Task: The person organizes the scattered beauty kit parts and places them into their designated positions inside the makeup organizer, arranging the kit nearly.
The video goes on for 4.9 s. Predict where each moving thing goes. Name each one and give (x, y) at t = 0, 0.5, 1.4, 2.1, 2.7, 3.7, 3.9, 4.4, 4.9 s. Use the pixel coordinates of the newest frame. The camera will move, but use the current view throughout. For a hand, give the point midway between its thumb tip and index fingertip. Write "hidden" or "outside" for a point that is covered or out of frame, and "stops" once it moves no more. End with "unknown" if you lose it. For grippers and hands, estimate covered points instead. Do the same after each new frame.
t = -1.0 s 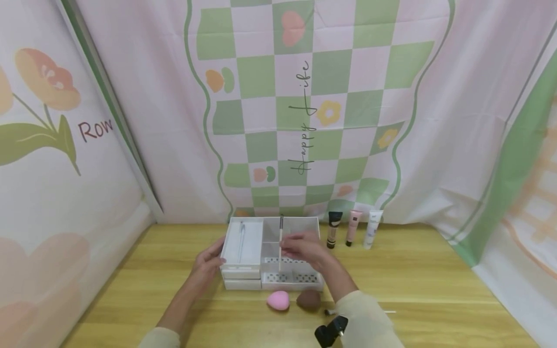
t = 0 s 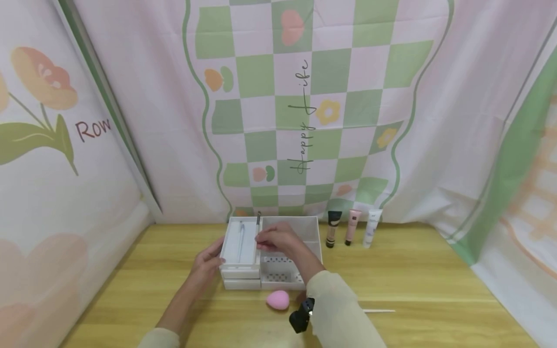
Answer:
slim white makeup brush with dark tip: (257, 238) (254, 236) (249, 239) (248, 240) (243, 242) stops
right hand: (267, 238) (264, 237) (261, 240) (262, 241) (262, 241) (277, 232) (285, 232) (307, 238) (334, 258)

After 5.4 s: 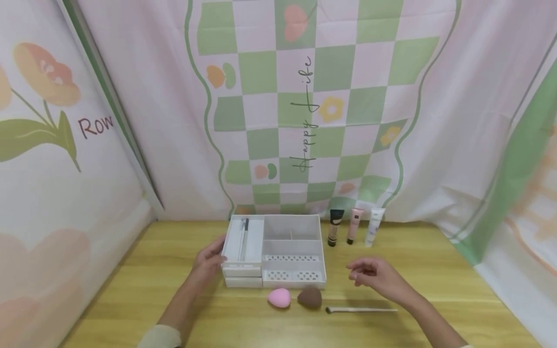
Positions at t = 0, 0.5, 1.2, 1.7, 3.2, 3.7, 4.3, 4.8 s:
white makeup brush with rounded dark bristles: (361, 309) (361, 309) (359, 310) (357, 309) (351, 280) (331, 263) (308, 248) (296, 245)
right hand: (361, 272) (375, 292) (368, 312) (366, 312) (358, 281) (340, 264) (318, 248) (307, 247)

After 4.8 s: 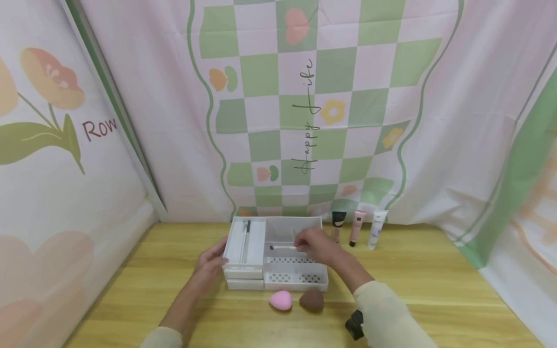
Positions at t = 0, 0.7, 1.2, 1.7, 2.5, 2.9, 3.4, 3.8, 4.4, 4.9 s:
white makeup brush with rounded dark bristles: (298, 247) (291, 247) (290, 249) (290, 257) stops
right hand: (309, 249) (302, 249) (299, 251) (300, 258) (300, 258) (306, 253) (314, 253) (315, 260) (311, 275) (300, 291)

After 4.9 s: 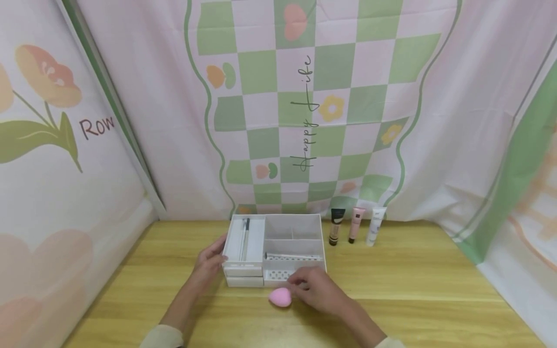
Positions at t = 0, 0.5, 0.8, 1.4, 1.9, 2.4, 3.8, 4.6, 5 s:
pink makeup sponge: (280, 297) (279, 297) (280, 297) (280, 297) (280, 291) (280, 271) (275, 273) stops
right hand: (299, 288) (293, 297) (293, 298) (293, 297) (294, 293) (295, 271) stops

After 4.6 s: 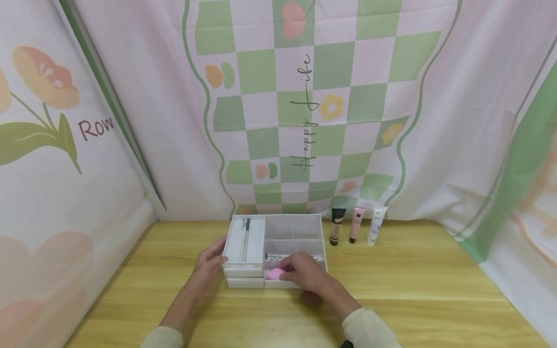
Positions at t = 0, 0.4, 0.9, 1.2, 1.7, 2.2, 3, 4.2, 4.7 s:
brown makeup sponge: (311, 299) (311, 299) (311, 299) (311, 299) (311, 299) (311, 299) (310, 297) (308, 280) (304, 270)
right hand: (290, 273) (293, 272) (304, 269) (314, 270) (323, 277) (327, 287) (322, 298) (322, 283) (317, 271)

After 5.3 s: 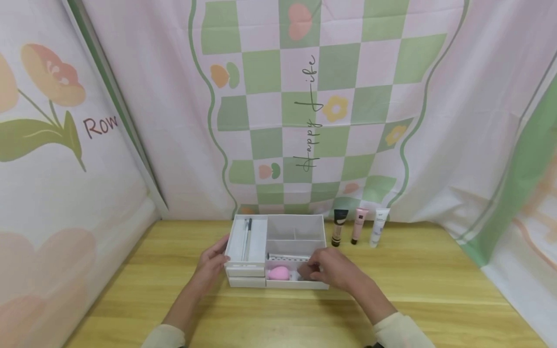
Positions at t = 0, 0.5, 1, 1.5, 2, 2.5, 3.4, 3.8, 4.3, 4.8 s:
right hand: (321, 273) (320, 276) (321, 277) (321, 277) (324, 273) (333, 263) (393, 207) (402, 205) (390, 212) (391, 214)

